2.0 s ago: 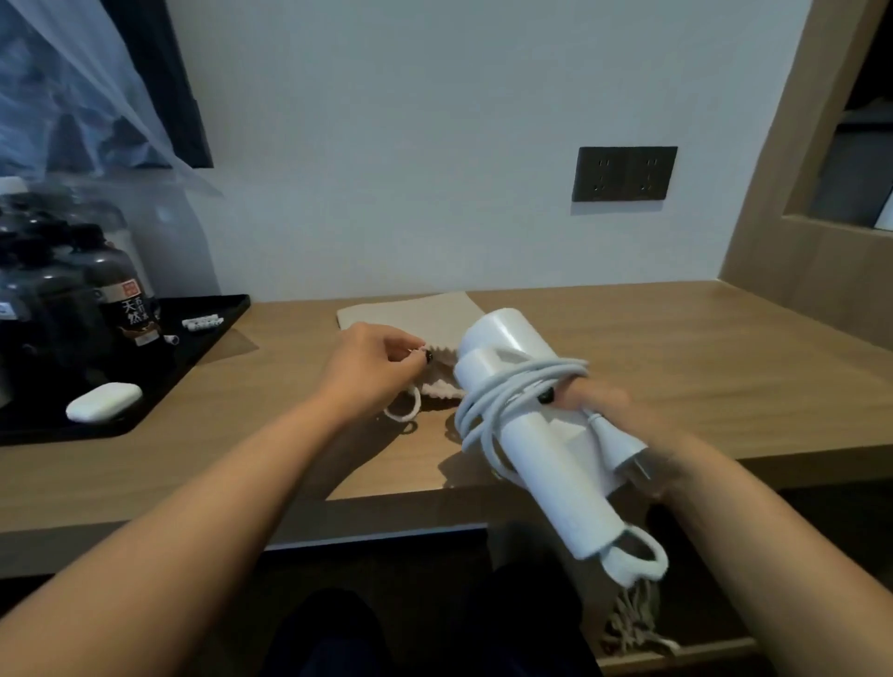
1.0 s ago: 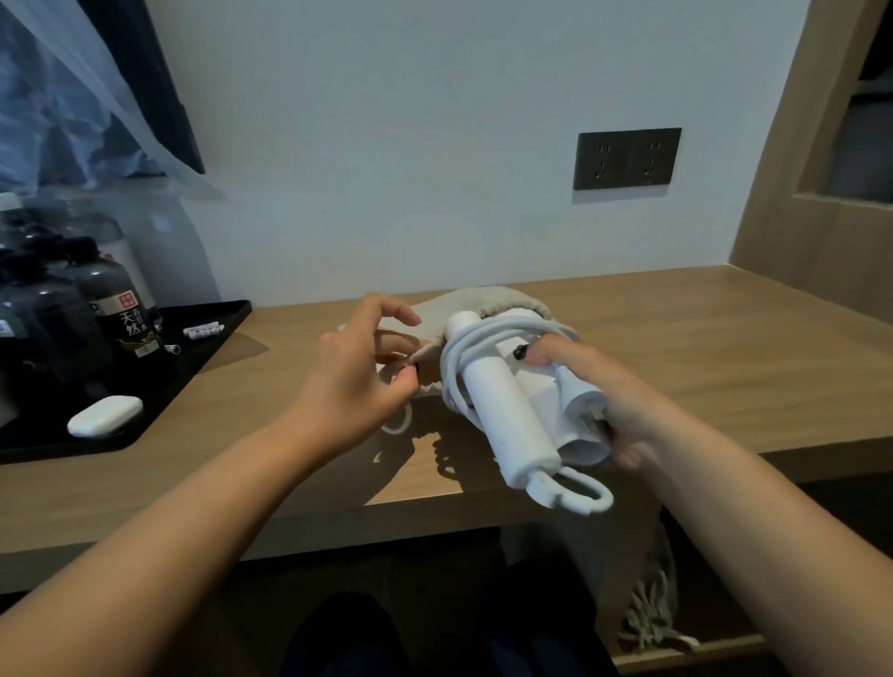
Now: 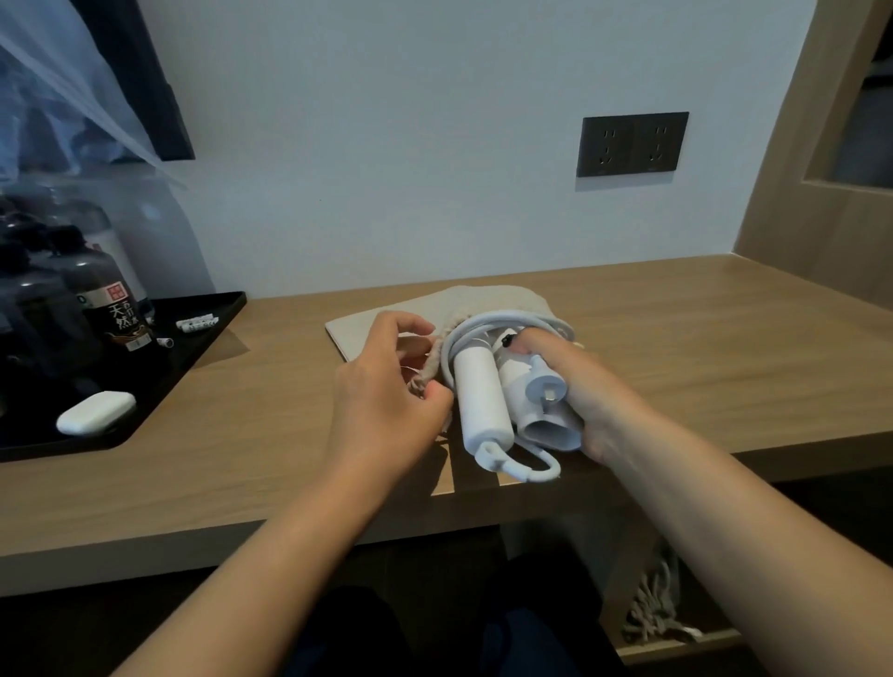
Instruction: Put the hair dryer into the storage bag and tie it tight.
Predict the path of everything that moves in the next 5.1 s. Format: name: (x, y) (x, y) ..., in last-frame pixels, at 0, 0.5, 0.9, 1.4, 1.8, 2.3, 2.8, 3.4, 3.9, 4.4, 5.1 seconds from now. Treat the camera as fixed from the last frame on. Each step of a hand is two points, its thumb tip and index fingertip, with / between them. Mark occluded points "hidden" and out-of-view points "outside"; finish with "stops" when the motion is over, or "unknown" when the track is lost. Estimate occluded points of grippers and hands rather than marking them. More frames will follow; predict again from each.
white hair dryer with wrapped cord: (508, 380) (508, 392) (510, 404) (492, 362) (499, 360) (440, 352) (433, 355) (442, 358) (438, 370) (411, 372) (426, 338)
beige drawstring storage bag: (435, 313) (465, 311) (413, 310) (355, 339) (353, 337) (334, 326) (460, 299) (470, 301) (454, 309) (398, 326) (398, 300)
left hand: (436, 381)/(431, 329) (452, 358)/(464, 316) (449, 394)/(459, 359) (525, 369)/(471, 314) (535, 400)/(492, 304) (472, 386)/(459, 302) (456, 372)/(440, 293) (463, 354)/(448, 287) (441, 351)/(431, 294) (372, 403)/(361, 356) (370, 330)/(360, 309)
right hand: (506, 348)/(506, 354) (490, 345)/(502, 351) (492, 359)/(499, 363) (532, 355)/(523, 332) (511, 365)/(497, 345) (488, 344)/(470, 342) (485, 347)/(486, 351) (492, 345)/(480, 312) (480, 393)/(483, 328) (439, 399)/(416, 330) (437, 338)/(435, 289)

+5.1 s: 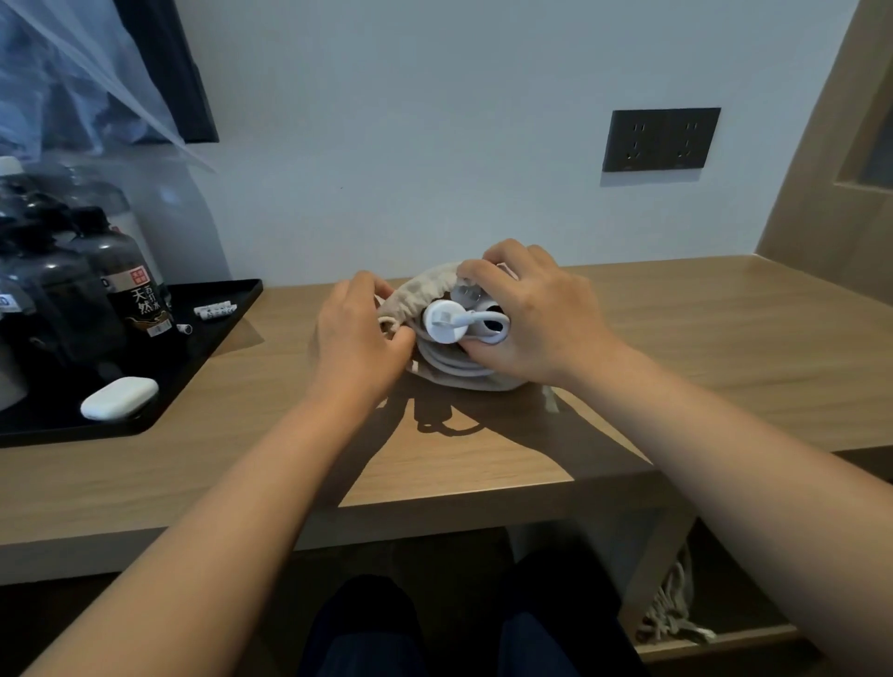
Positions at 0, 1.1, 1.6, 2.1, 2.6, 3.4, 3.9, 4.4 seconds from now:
white hair dryer with wrapped cord: (458, 332) (509, 333) (464, 340) (456, 337) (461, 325) hidden hidden (466, 295)
beige drawstring storage bag: (430, 293) (455, 299) (435, 305) (431, 299) (436, 290) (457, 276) (455, 272) (454, 268)
left hand: (400, 323)/(390, 301) (477, 386)/(460, 385) (441, 415)/(454, 401) (439, 408)/(456, 399) (427, 401)/(421, 355) (431, 329)/(438, 304) (433, 332)/(413, 293) (378, 297)/(390, 301)
right hand: (470, 333)/(468, 283) (504, 347)/(507, 261) (471, 338)/(476, 339) (473, 326)/(490, 345) (470, 332)/(474, 301) (493, 318)/(480, 271) (498, 313)/(502, 265) (545, 298)/(540, 283)

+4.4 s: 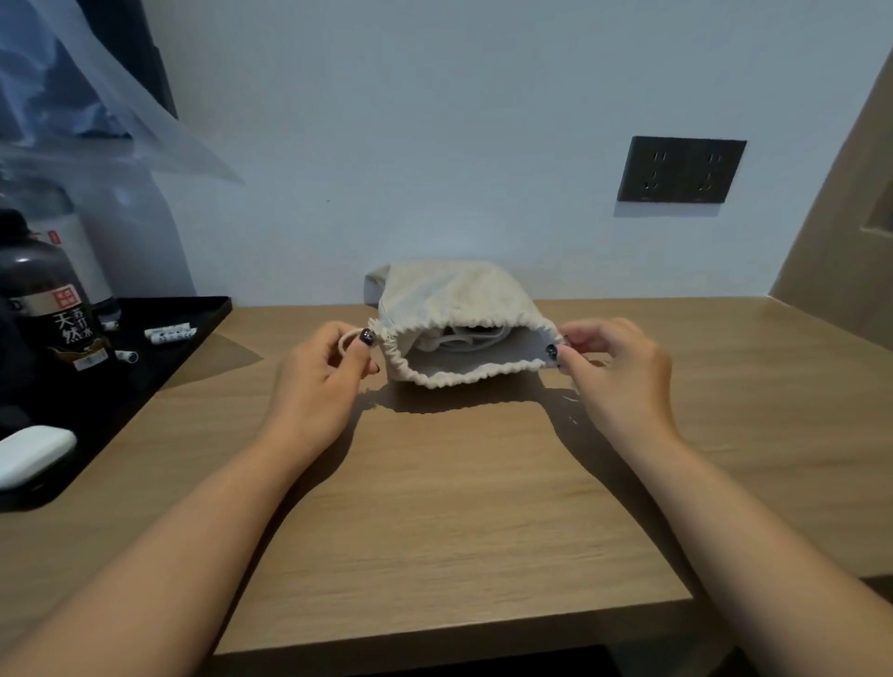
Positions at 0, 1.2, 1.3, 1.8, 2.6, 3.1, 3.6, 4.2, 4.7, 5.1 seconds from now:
beige drawstring storage bag: (455, 307) (446, 309) (445, 309) (432, 308) (442, 310) (439, 314) (446, 322) (462, 308) (465, 296) (463, 299)
left hand: (362, 338)/(376, 343) (378, 334)/(379, 337) (369, 328)/(370, 330) (299, 289)/(312, 290) (338, 298)/(350, 308) (310, 284)/(308, 305) (328, 321)/(331, 332) (469, 392)/(469, 347) (552, 344)/(551, 338) (543, 344)/(544, 336)
right hand: (559, 347)/(556, 331) (429, 342)/(425, 349) (431, 343)/(424, 348) (452, 323)/(443, 329) (412, 367)/(406, 364) (450, 340)/(439, 351) (484, 355)/(489, 309) (522, 384)/(514, 377) (577, 332)/(580, 318) (599, 311)/(621, 298)

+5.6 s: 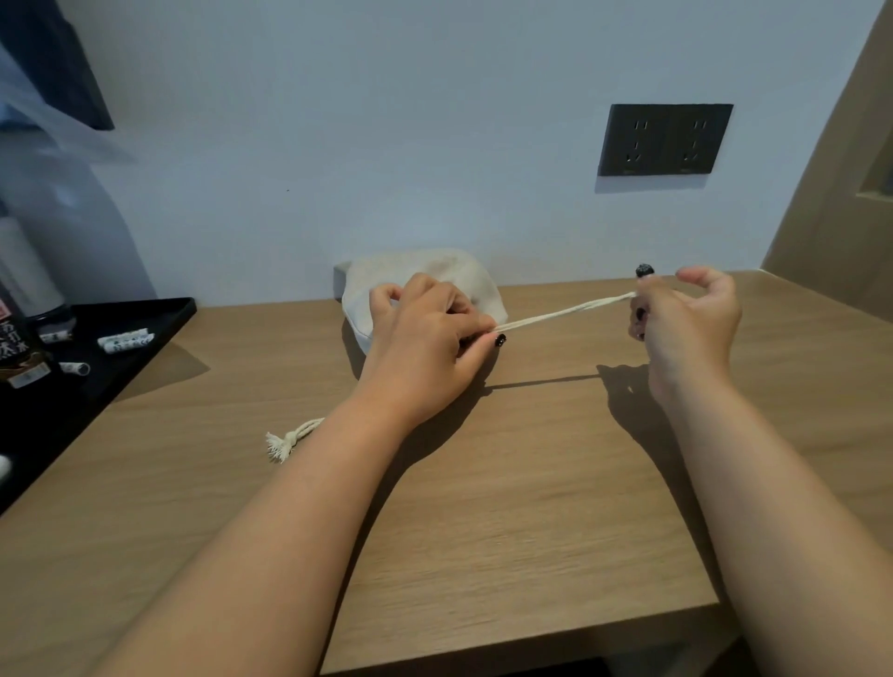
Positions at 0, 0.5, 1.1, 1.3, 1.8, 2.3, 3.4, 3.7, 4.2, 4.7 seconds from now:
beige drawstring storage bag: (421, 285) (428, 290) (429, 293) (432, 292) (431, 298) (425, 308) (423, 426) (425, 426) (418, 421) (411, 431)
left hand: (495, 331)/(495, 329) (470, 363)/(471, 327) (487, 364)/(495, 352) (486, 354)/(496, 341) (457, 352)/(468, 336) (413, 378)/(368, 311) (481, 641)/(521, 661) (514, 653)/(544, 650) (469, 626)/(481, 625) (444, 614)/(476, 644)
right hand: (644, 284)/(681, 270) (529, 350)/(503, 332) (507, 312)/(537, 370) (542, 316)/(567, 358) (565, 323)/(591, 364) (517, 347)/(514, 392) (644, 655)/(592, 589) outside/(549, 575) (538, 674)/(506, 676) (504, 527)/(506, 507)

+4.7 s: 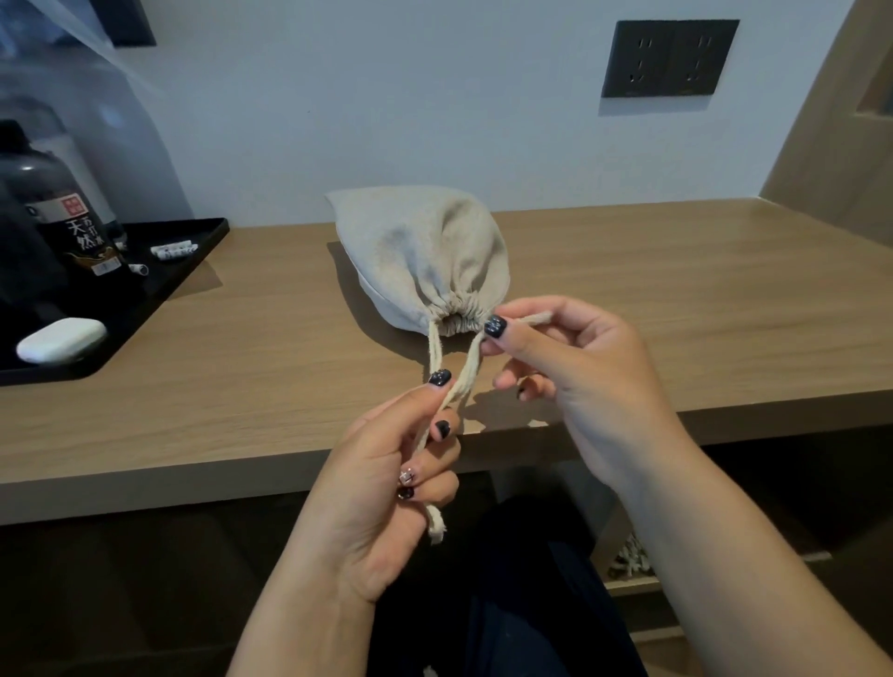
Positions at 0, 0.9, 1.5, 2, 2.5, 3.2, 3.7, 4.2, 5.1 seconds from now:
beige drawstring storage bag: (424, 255) (426, 249) (423, 246) (424, 258) (432, 262) (429, 257) (433, 260) (467, 241) (443, 239)
left hand: (447, 384)/(468, 393) (433, 339)/(442, 356) (424, 320)/(431, 325) (399, 325)/(404, 327) (407, 312)/(405, 362) (438, 330)/(424, 357) (373, 301)/(376, 349) (438, 205)/(459, 235) (513, 289)/(513, 324)
right hand: (492, 332)/(493, 318) (439, 387)/(435, 375) (471, 338)/(437, 328) (562, 306)/(540, 279) (526, 345)/(499, 320) (491, 329)/(486, 339) (528, 309)/(522, 319) (590, 300)/(571, 293) (508, 165)/(509, 156)

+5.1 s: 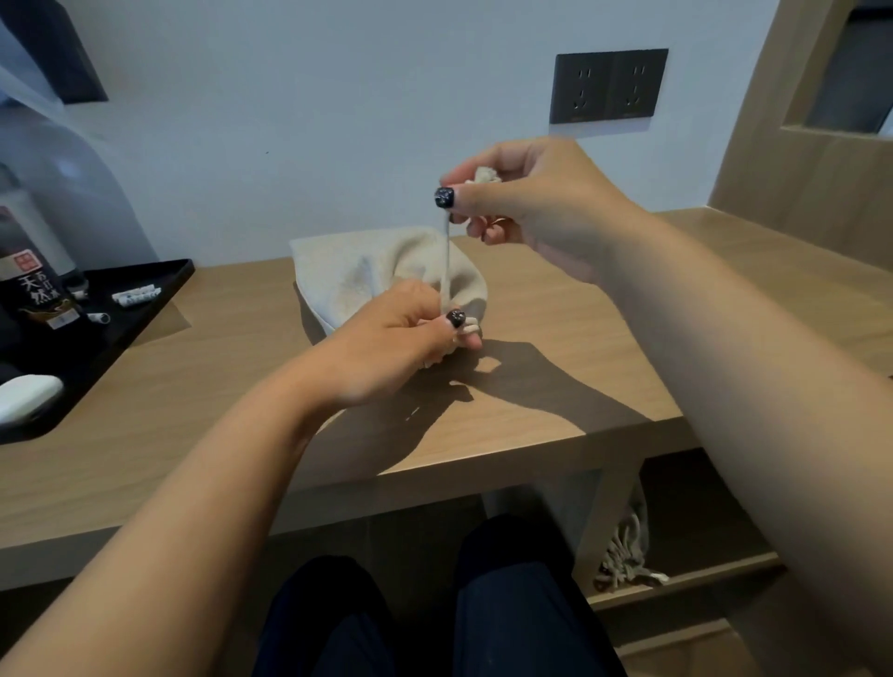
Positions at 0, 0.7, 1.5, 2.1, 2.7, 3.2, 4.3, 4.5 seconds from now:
left hand: (462, 319)/(467, 352) (423, 311)/(437, 308) (422, 285)/(417, 282) (410, 288)/(406, 275) (390, 286)/(389, 279) (389, 290)/(396, 293) (330, 241)/(328, 288) (371, 263)/(377, 281)
right hand: (446, 205)/(447, 195) (463, 257)/(467, 252) (461, 285)/(455, 292) (410, 338)/(403, 307) (408, 306)/(426, 320) (413, 293)/(424, 302) (435, 241)/(424, 273) (413, 236)/(389, 272)

